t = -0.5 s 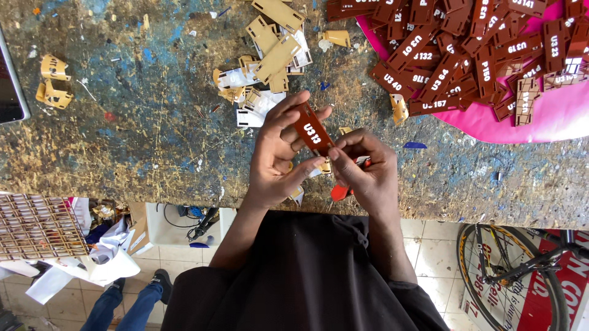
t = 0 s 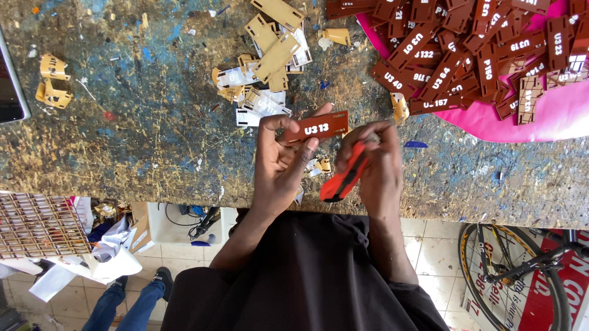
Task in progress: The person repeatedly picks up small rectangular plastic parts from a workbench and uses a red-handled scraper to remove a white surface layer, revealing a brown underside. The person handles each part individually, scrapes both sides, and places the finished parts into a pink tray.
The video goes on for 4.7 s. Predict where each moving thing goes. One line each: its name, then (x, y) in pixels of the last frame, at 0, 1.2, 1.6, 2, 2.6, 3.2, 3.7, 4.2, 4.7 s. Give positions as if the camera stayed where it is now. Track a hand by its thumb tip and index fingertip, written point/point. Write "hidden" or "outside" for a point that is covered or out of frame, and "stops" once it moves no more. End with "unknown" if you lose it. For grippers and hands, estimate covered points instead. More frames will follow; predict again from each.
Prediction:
brown plastic tag marked U3 13: (317, 128) (327, 136) (329, 135) (320, 134) (327, 139) (323, 135) (315, 161) (307, 128) (288, 117)
red-handled scraper knife: (345, 175) (330, 186) (331, 187) (338, 182) (339, 184) (345, 180) (346, 167) (350, 162) (337, 150)
left hand: (317, 141)/(301, 125) (312, 149)/(304, 151) (308, 152)/(301, 153) (305, 146)/(290, 148) (313, 153)/(300, 158) (306, 149)/(292, 151) (307, 153)/(310, 147) (304, 137)/(314, 126) (300, 135)/(300, 107)
right hand: (368, 142)/(358, 132) (330, 145)/(320, 159) (328, 145)/(323, 156) (337, 144)/(328, 152) (339, 144)/(332, 155) (334, 152)/(331, 158) (316, 168)/(322, 142) (331, 151)/(351, 116) (333, 142)/(323, 144)

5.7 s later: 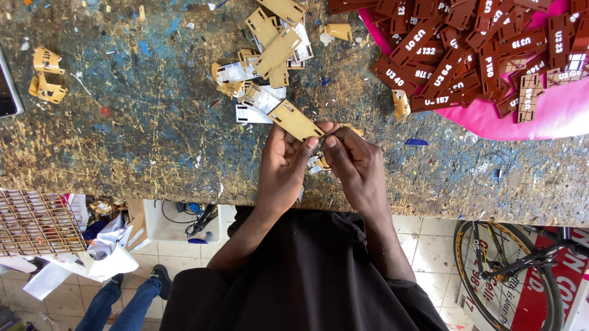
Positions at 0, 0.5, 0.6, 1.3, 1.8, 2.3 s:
brown plastic tag marked U3 13: (295, 122) (298, 124) (299, 124) (293, 128) (325, 156) (323, 158)
red-handled scraper knife: hidden hidden hidden (345, 150) (362, 158) (354, 186)
left hand: (316, 141)/(309, 114) (317, 143)/(312, 119) (319, 143)/(313, 120) (308, 135)/(313, 118) (313, 173)/(331, 140) (309, 184)/(324, 150)
right hand: (332, 135)/(325, 157) (332, 136)/(329, 154) (332, 136)/(330, 150) (314, 141)/(329, 132) (339, 148)/(337, 150) (336, 182)/(338, 188)

